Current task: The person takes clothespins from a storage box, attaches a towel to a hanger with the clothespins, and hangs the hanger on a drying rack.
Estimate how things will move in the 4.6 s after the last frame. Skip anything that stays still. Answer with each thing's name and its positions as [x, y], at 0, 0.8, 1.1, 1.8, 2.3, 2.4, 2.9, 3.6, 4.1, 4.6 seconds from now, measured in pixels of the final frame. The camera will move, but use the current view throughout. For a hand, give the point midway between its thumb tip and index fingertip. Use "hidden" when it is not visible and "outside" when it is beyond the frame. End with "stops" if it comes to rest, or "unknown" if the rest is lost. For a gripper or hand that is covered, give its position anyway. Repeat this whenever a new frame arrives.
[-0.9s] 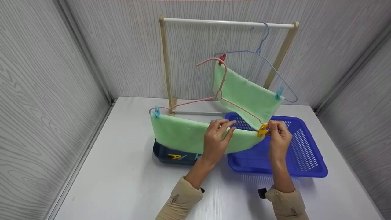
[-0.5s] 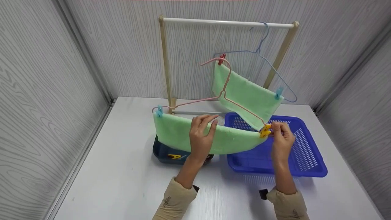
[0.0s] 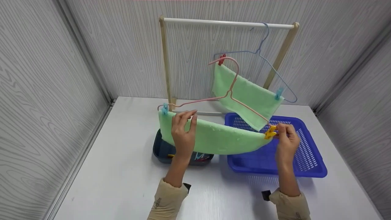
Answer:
pink wire hanger: [230, 95] [235, 95] [234, 95] [228, 94] [231, 95] [231, 95] [234, 87] [232, 70] [242, 51] [240, 46]
green towel: [215, 137] [217, 137] [217, 138] [214, 139] [216, 139] [217, 139] [220, 134] [221, 123] [228, 106] [229, 100]
yellow clothespin: [271, 132] [275, 133] [274, 134] [270, 134] [272, 134] [271, 134] [274, 129] [274, 113] [283, 90] [283, 77]
light blue clothespin: [165, 109] [169, 108] [169, 109] [167, 110] [169, 110] [169, 110] [174, 102] [176, 88] [182, 70] [183, 66]
left hand: [194, 111] [155, 105] [159, 105] [159, 106] [161, 106] [161, 106] [166, 99] [168, 87] [174, 74] [174, 71]
right hand: [276, 122] [280, 124] [280, 124] [278, 125] [281, 127] [283, 127] [289, 125] [293, 112] [303, 90] [305, 76]

